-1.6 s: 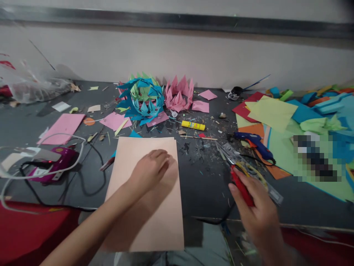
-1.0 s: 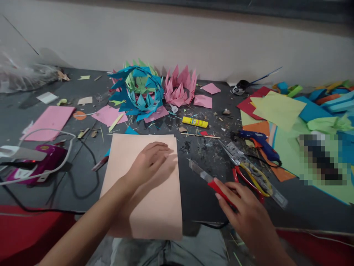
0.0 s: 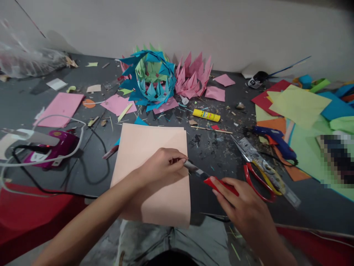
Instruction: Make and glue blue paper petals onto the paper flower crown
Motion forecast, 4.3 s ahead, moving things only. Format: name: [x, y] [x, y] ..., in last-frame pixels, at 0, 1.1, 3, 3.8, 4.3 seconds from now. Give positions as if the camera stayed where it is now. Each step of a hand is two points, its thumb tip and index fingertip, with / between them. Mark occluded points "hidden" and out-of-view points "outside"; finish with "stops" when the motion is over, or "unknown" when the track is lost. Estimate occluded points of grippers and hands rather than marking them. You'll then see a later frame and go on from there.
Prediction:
red utility knife: [216, 184] [209, 175] [216, 186] [214, 194] [214, 195]
left hand: [184, 160]/[189, 162] [185, 155]/[183, 163] [58, 192]/[67, 183] [190, 171]/[188, 177] [183, 173]/[189, 179]
right hand: [217, 190]/[208, 177] [209, 181]/[205, 167] [215, 190]/[213, 176] [214, 198]/[211, 187] [215, 200]/[212, 189]

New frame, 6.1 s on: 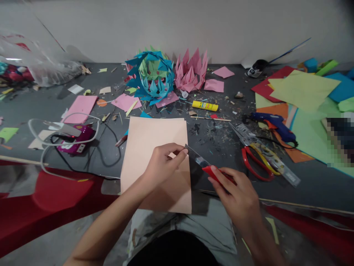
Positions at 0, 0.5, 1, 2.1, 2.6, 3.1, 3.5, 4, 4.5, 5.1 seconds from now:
red utility knife: [212, 172] [215, 179] [209, 190] [212, 193] [212, 193] [214, 190] stops
left hand: [186, 151]/[188, 155] [193, 154]/[194, 153] [201, 157]/[201, 160] [206, 160]/[208, 162] [204, 159]/[206, 166] [202, 159]/[208, 164] [198, 158]/[208, 166] [196, 157]/[204, 162] [194, 158]/[200, 163] [192, 159]/[197, 164]
right hand: [214, 178]/[209, 166] [210, 181]/[223, 164] [201, 195]/[205, 184] [201, 197]/[203, 189] [203, 196]/[204, 190] [205, 194]/[207, 186] [206, 194]/[207, 185] [206, 190]/[209, 182] [207, 190]/[209, 182] [205, 192]/[207, 185]

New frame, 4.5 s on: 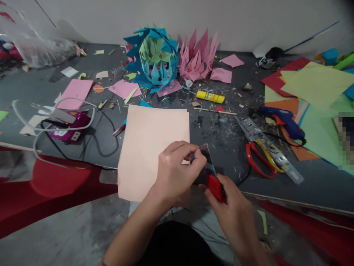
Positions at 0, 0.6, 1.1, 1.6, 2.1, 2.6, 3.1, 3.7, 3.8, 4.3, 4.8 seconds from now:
left hand: [196, 150]/[203, 156] [194, 152]/[199, 157] [191, 153]/[198, 156] [196, 154]/[200, 157] [193, 156]/[197, 158] [192, 156]/[194, 159] [191, 158]/[195, 161] [193, 162]/[197, 163] [193, 162]/[198, 164] [197, 168]/[200, 170] [190, 155]/[194, 157]

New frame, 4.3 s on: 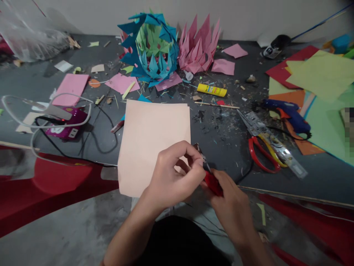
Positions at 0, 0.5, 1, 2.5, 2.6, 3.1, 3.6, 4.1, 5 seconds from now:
red utility knife: [212, 181] [212, 181] [211, 181] [206, 184] [203, 185] [215, 179] [214, 181] [218, 179] [219, 179]
left hand: [198, 164]/[202, 167] [191, 151]/[195, 152] [194, 149]/[196, 155] unknown
right hand: [206, 179]/[206, 173] [204, 179]/[207, 171] [204, 179]/[206, 172] [197, 188]/[198, 176] [197, 189]/[195, 175] [219, 185]/[208, 168] [229, 185]/[210, 171] [251, 182]/[215, 167] [248, 182]/[216, 167]

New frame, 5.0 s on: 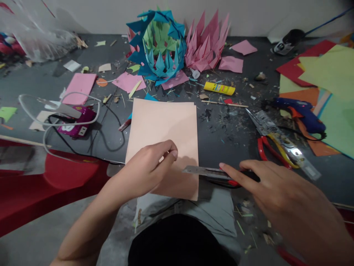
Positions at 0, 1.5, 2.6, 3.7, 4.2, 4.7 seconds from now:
red utility knife: [228, 178] [211, 184] [208, 199] [208, 204] [207, 203] [204, 196]
left hand: [174, 153]/[176, 161] [194, 156]/[195, 147] [204, 168]/[210, 160] [210, 171]/[211, 165] [211, 171]/[211, 154] [206, 155]/[203, 160]
right hand: [259, 182]/[224, 166] [207, 189]/[200, 183] [207, 191]/[191, 181] [209, 189]/[194, 172] [210, 190]/[195, 176] [207, 191]/[191, 192]

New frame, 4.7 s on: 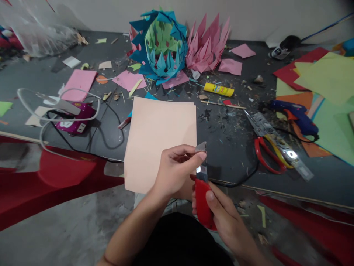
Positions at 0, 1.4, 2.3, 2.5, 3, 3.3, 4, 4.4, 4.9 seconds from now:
red utility knife: [202, 194] [202, 196] [203, 195] [201, 195] [205, 193] [205, 192] [200, 187] [203, 193] [203, 194]
left hand: [205, 153]/[202, 158] [205, 158]/[204, 159] [208, 162]/[204, 162] [209, 163]/[203, 162] [191, 150]/[198, 157] [207, 167]/[211, 177] [209, 169]/[208, 181] stops
right hand: [205, 189]/[189, 190] [206, 191]/[188, 186] [207, 189]/[190, 183] [203, 189]/[188, 187] [209, 189]/[191, 187] [208, 185]/[195, 175] [216, 155]/[212, 156] [223, 156]/[214, 157] [216, 157]/[212, 158]

